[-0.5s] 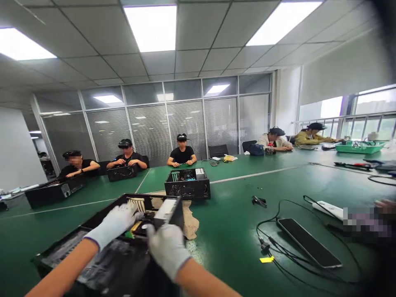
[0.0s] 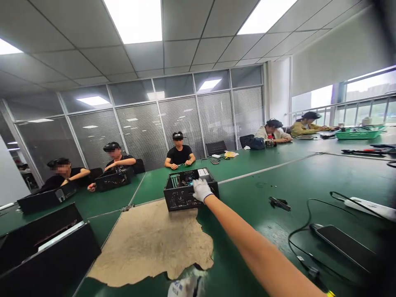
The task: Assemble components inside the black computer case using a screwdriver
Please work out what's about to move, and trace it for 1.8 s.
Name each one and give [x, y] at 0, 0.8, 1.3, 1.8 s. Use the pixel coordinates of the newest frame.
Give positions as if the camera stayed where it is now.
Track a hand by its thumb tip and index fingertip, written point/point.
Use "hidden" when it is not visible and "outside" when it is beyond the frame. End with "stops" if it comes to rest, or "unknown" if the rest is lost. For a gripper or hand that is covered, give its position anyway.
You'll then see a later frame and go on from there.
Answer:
black computer case with teal fan: [189, 190] [209, 255] outside [216, 296]
blue-handled screwdriver: hidden [161, 248] [190, 251] [215, 254]
right hand: [192, 195]/[190, 184] [220, 262]/[222, 241] [228, 276]/[226, 288] [217, 274]/[221, 270]

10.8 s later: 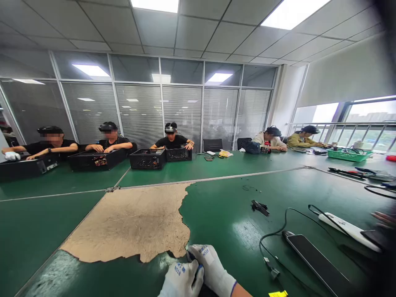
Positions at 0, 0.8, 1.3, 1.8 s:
right hand: [187, 252]/[192, 265] [195, 265]/[192, 270] stops

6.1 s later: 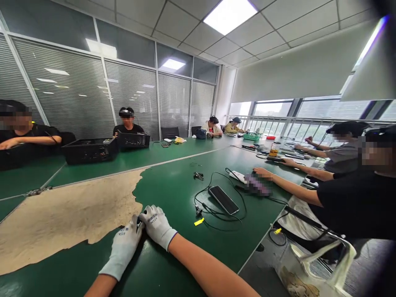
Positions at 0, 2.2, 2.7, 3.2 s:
right hand: [145, 222]/[143, 220] [149, 224]/[141, 226] stops

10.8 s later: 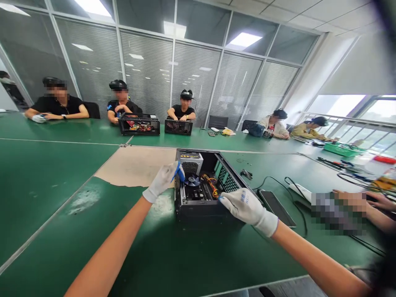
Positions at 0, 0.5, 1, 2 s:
black computer case with orange cables: [207, 188] [196, 181] [192, 179] hidden
blue-handled screwdriver: [181, 172] [211, 186] [233, 200] [224, 200]
left hand: [182, 166]/[185, 178] [209, 186]/[206, 189] [191, 170]/[186, 178] unknown
right hand: [219, 198]/[221, 202] [227, 165]/[233, 178] [225, 204]/[228, 195] [220, 206]/[214, 191]

